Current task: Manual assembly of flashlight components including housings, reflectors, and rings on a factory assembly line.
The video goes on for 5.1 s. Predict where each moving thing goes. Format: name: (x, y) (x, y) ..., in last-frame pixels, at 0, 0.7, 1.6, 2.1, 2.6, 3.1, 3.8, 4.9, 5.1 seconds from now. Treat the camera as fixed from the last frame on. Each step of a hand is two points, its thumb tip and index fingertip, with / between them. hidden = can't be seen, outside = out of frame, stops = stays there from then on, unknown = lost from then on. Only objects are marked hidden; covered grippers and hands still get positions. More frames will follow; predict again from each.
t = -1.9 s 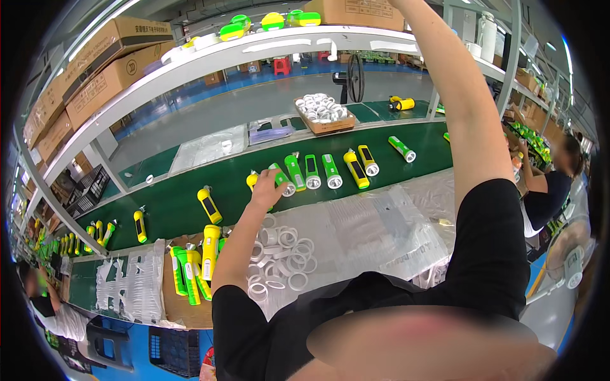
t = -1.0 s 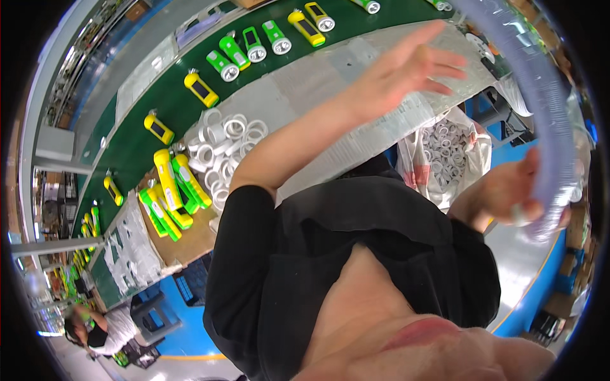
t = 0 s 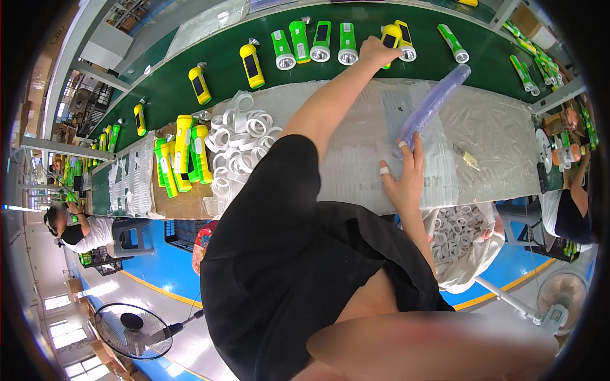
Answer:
long plastic-wrapped stack of clear lenses: (432, 103) (431, 101) (433, 106) (427, 110) (427, 100) (383, 120) (401, 131) (411, 126) (411, 126)
yellow and green flashlight: (390, 42) (314, 26) (177, 130) (187, 131) (176, 147) stops
small pale-handled knife: (466, 156) (466, 156) (466, 156) (465, 155) (487, 160) (506, 165) stops
left hand: (400, 53)/(375, 44) (319, 39)/(298, 26) (183, 141)/(161, 126) (203, 123)/(190, 112) (412, 150)/(417, 122) (342, 156)/(347, 133) (325, 125)/(324, 126) (331, 136)/(328, 129) (323, 128)/(320, 126)
right hand: (386, 162)/(401, 140) (389, 159)/(400, 137) (398, 156)/(408, 134) (468, 156)/(478, 141) (495, 140)/(501, 132) (465, 94)/(460, 77) (485, 114)/(483, 111) (491, 129)/(487, 120) (490, 128)/(489, 120)

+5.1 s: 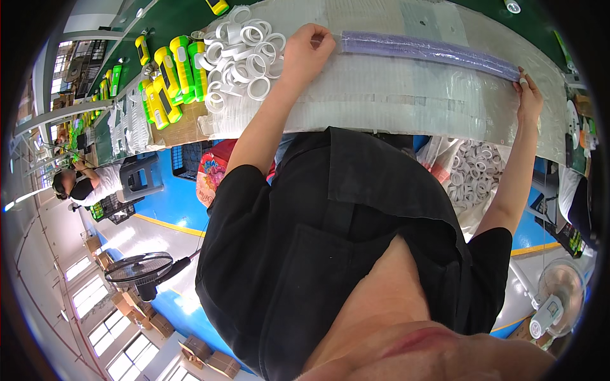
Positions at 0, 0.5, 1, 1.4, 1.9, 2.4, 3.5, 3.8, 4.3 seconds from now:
long plastic-wrapped stack of clear lenses: (434, 50) (438, 54) (429, 51) (433, 52) (432, 51) (437, 52) (451, 58) (459, 58) (447, 57)
left hand: (330, 36)/(327, 34) (337, 26)/(337, 20) (350, 28)/(349, 24) (369, 29)/(368, 21) (397, 29)/(397, 23) (436, 30)/(436, 28) (491, 46)/(486, 42) (498, 53)/(495, 51) (443, 57)/(432, 41)
right hand: (522, 76)/(520, 68) (525, 79)/(522, 72) (494, 68)/(501, 57) (519, 82)/(525, 71) (521, 83)/(520, 74) (521, 80)/(520, 75) (519, 81)/(519, 74) (522, 80)/(530, 72) (531, 59)/(529, 55)

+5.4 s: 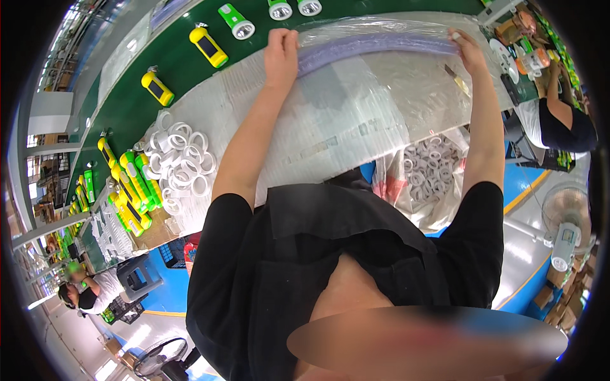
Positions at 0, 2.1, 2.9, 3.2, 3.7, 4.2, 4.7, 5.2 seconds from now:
long plastic-wrapped stack of clear lenses: (376, 43) (388, 51) (377, 61) (386, 58) (378, 62) (386, 63) (402, 60) (409, 60)
left hand: (293, 32)/(288, 34) (317, 39)/(310, 38) (320, 22)/(310, 25) (309, 49)/(300, 52) (300, 57)/(304, 49) (331, 82)/(324, 64) (352, 73)/(338, 58) (346, 74)/(341, 58)
right hand: (453, 30)/(448, 25) (461, 41)/(461, 35) (360, 28)/(357, 25) (333, 50)/(347, 38) (310, 80)/(317, 46) (351, 55)/(359, 45) (352, 54)/(359, 51) (349, 62)/(359, 50)

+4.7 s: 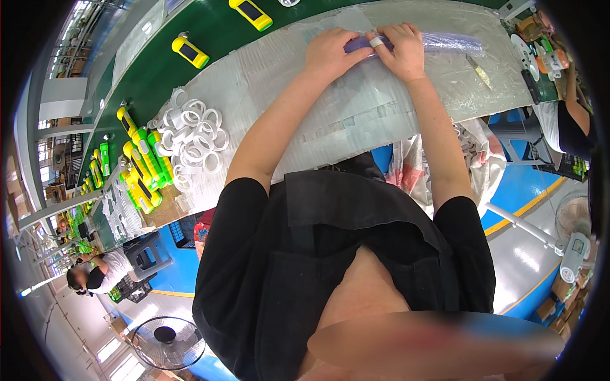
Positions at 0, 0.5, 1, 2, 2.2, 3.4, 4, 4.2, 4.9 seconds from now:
long plastic-wrapped stack of clear lenses: (422, 42) (429, 42) (435, 42) (431, 43) (431, 42) (455, 33) stops
short stack of clear lenses: hidden (352, 51) (341, 54) (336, 98) (333, 96) (298, 90) (296, 92) (295, 92) (300, 88)
left hand: (371, 54)/(357, 38) (365, 54)/(360, 37) (352, 56)/(352, 39) (339, 102)/(351, 83) (339, 99)/(349, 81) (299, 105)/(293, 72) (282, 110)/(269, 82) (278, 111)/(264, 87) (290, 103)/(281, 77)
right hand: (371, 35)/(379, 32) (369, 42)/(379, 31) (369, 42)/(379, 31) (371, 40)/(382, 31) (370, 39)/(382, 30) (318, 86)/(312, 66) (325, 81)/(322, 55) (324, 82)/(323, 55) (334, 74)/(339, 55)

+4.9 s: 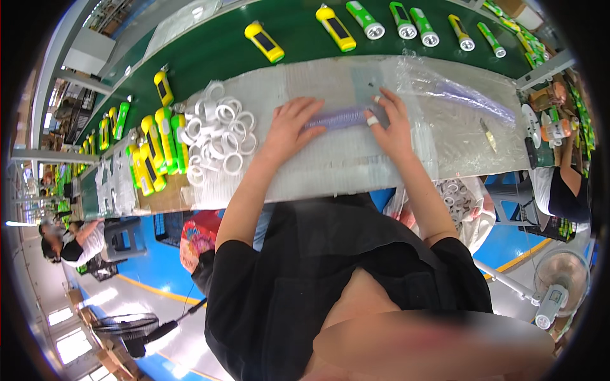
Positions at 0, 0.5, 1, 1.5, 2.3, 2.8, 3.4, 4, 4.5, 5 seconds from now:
short stack of clear lenses: (339, 118) (328, 107) (288, 131) stops
yellow and green flashlight: (335, 28) (339, 28) (328, 30) (262, 186) (258, 209) (290, 187) (269, 192) (257, 155) stops
white plastic ring: hidden hidden hidden (232, 163) (232, 163) (232, 163) (232, 163) (236, 144) (242, 124) (260, 122)
left hand: (322, 129)/(321, 103) (328, 130)/(328, 104) (287, 99)/(275, 80) (258, 141)/(288, 142) (271, 185)/(304, 158) (304, 133)/(295, 103) (281, 171)/(297, 147) (253, 142)/(237, 114) (248, 142)/(238, 126) (265, 145)/(264, 122)
right hand: (368, 113)/(376, 97) (333, 24)/(351, 6) (312, 25)/(334, 6) (285, 184)/(301, 142) (282, 181)/(286, 154) (312, 162)/(307, 147) (289, 164)/(284, 151) (272, 131)/(266, 111) (261, 129)/(254, 109) (273, 129)/(267, 103)

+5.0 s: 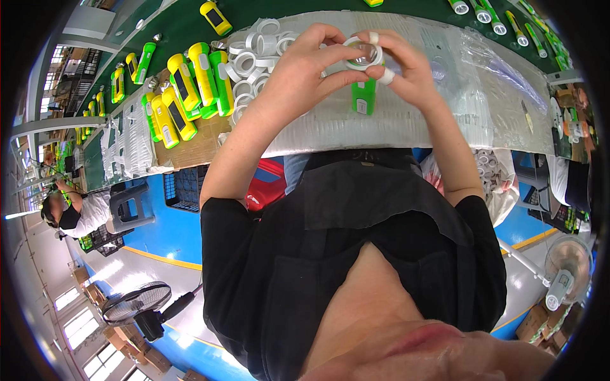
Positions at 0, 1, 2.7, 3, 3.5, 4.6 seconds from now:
yellow and green flashlight: (363, 88) (374, 91) outside outside hidden hidden
yellow and green flashlight: (374, 2) hidden (402, 15) (410, 79) (367, 139) (385, 138)
white plastic ring: (362, 53) (394, 53) hidden hidden hidden hidden
left hand: (360, 80)/(365, 55) (396, 79)/(386, 53) (411, 43)/(411, 30) (373, 43)/(368, 33) (347, 78)/(370, 83) (372, 106)/(384, 86)
right hand: (368, 66)/(365, 37) (387, 74)/(394, 43) outside (414, 36)/(386, 35) (356, 115)/(343, 102) (386, 100)/(366, 92)

